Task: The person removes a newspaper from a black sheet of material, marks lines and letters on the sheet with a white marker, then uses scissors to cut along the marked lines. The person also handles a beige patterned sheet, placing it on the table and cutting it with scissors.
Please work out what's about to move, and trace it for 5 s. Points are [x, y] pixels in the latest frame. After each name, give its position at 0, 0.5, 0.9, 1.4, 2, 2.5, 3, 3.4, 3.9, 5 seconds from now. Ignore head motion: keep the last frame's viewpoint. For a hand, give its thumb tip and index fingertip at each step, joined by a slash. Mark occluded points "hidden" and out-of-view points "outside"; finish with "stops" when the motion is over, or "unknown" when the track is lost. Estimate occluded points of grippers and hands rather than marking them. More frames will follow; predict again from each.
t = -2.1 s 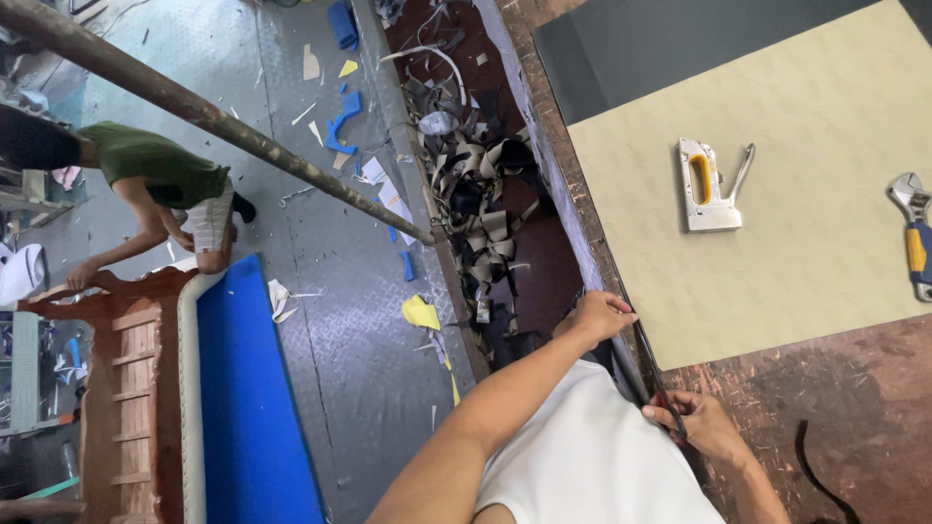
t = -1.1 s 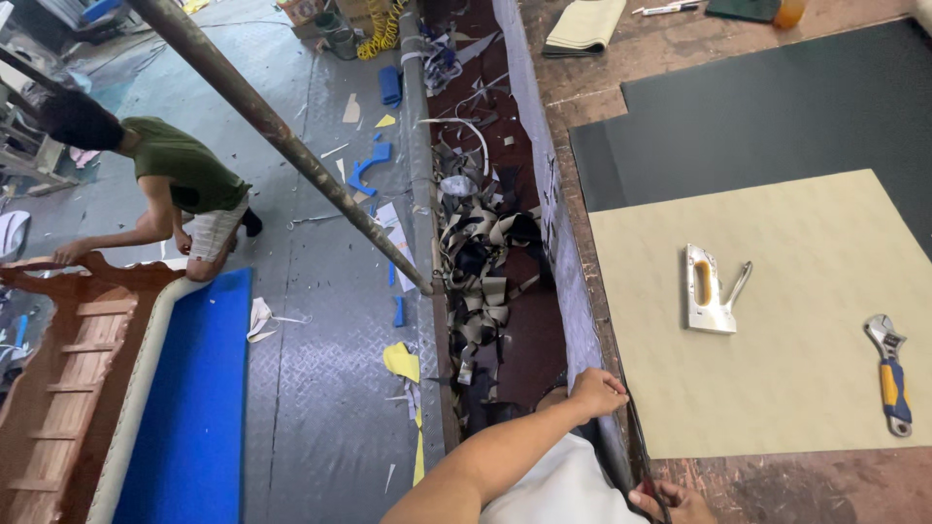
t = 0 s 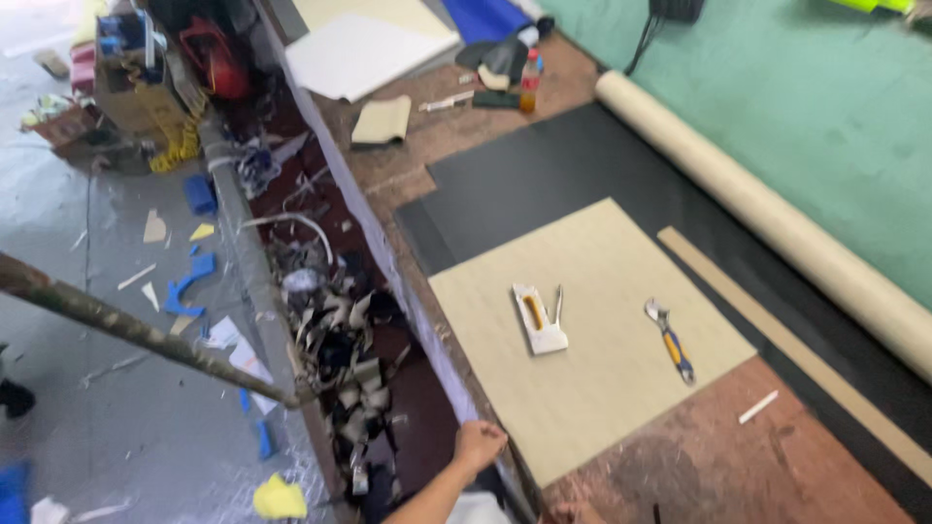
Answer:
red and black handled scissors: [529, 488] [547, 519] [544, 517] [543, 515] [541, 510] [529, 487] [518, 465] [510, 446] [503, 438] [482, 412]
thin black offcut strip: [507, 446] [508, 453] [511, 454] [512, 457] [512, 460] [511, 464] [508, 467] [509, 473] [507, 479] hidden
left hand: [508, 436]/[505, 440] [514, 444]/[508, 445] [512, 451]/[509, 450] [512, 461]/[511, 459] [511, 465]/[510, 462] [511, 469]/[511, 469] [509, 476]/[509, 475] [508, 479]/[508, 478] [508, 487]/[508, 484] [377, 406]/[375, 400]
right hand: [534, 518]/[540, 515] outside outside outside outside outside/[532, 523] [514, 504]/[522, 500] [505, 483]/[512, 478] [499, 469]/[505, 468] [474, 437]/[480, 438]

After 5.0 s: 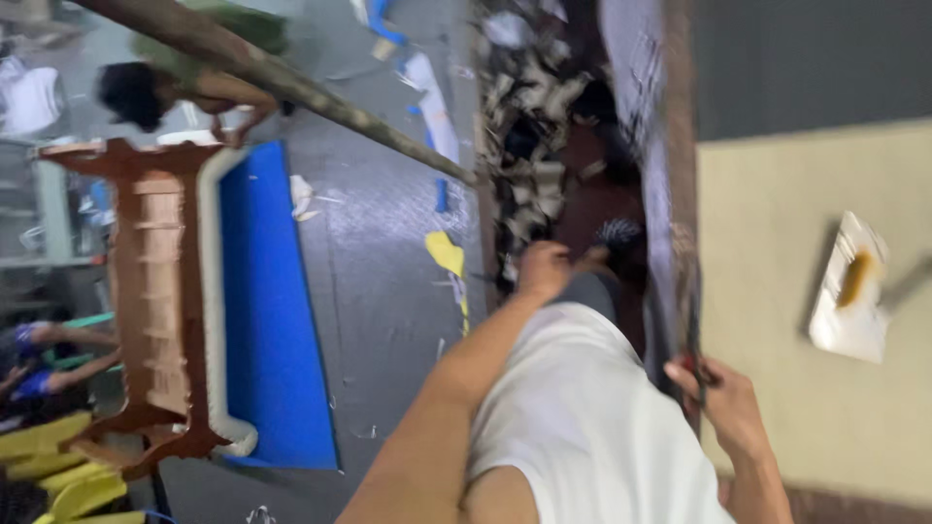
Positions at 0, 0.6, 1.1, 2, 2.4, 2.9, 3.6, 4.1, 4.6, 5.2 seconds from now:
red and black handled scissors: [695, 344] [693, 297] [640, 267] [598, 190] [598, 189] [619, 186] [658, 179] [694, 174] [754, 167] [839, 157]
left hand: [565, 258]/[565, 249] [704, 140]/[721, 124] [702, 131]/[706, 136] [668, 152]/[701, 181] [666, 154]/[701, 182] [659, 154]/[736, 160] stops
right hand: [670, 368]/[674, 365] [673, 316]/[675, 311] [615, 277]/[615, 275] [558, 169]/[563, 177] [561, 166]/[563, 174] [584, 156]/[586, 171] [620, 151]/[619, 166] [660, 149]/[658, 163] [717, 143]/[712, 158] [798, 134]/[787, 151]

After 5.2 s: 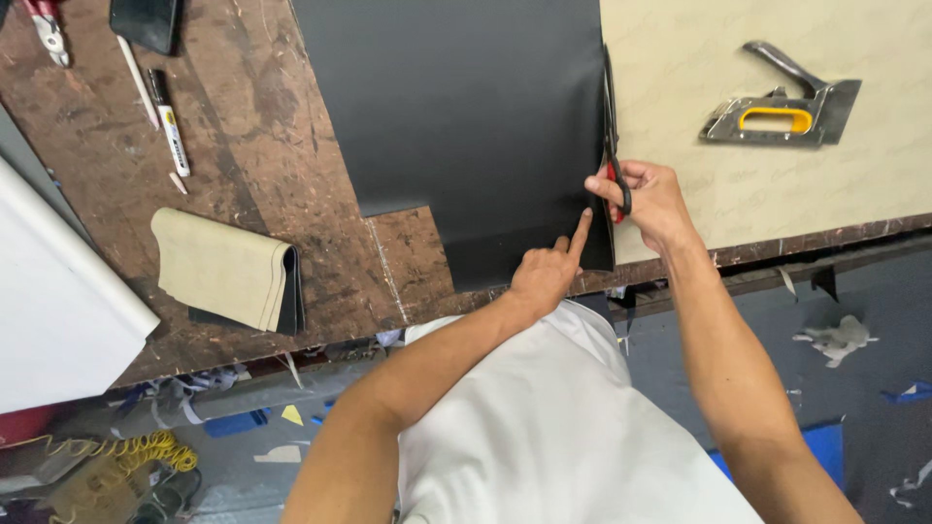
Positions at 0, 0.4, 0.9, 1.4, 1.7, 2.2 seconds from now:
red and black handled scissors: [610, 141] [609, 85] [605, 31] outside outside outside
left hand: [580, 272]/[586, 213] [579, 271]/[585, 212] [580, 269]/[584, 211] [557, 264]/[582, 210] stops
right hand: [590, 184]/[598, 181] [587, 132]/[596, 133] [581, 76]/[593, 80] [574, 22]/[587, 29] outside outside

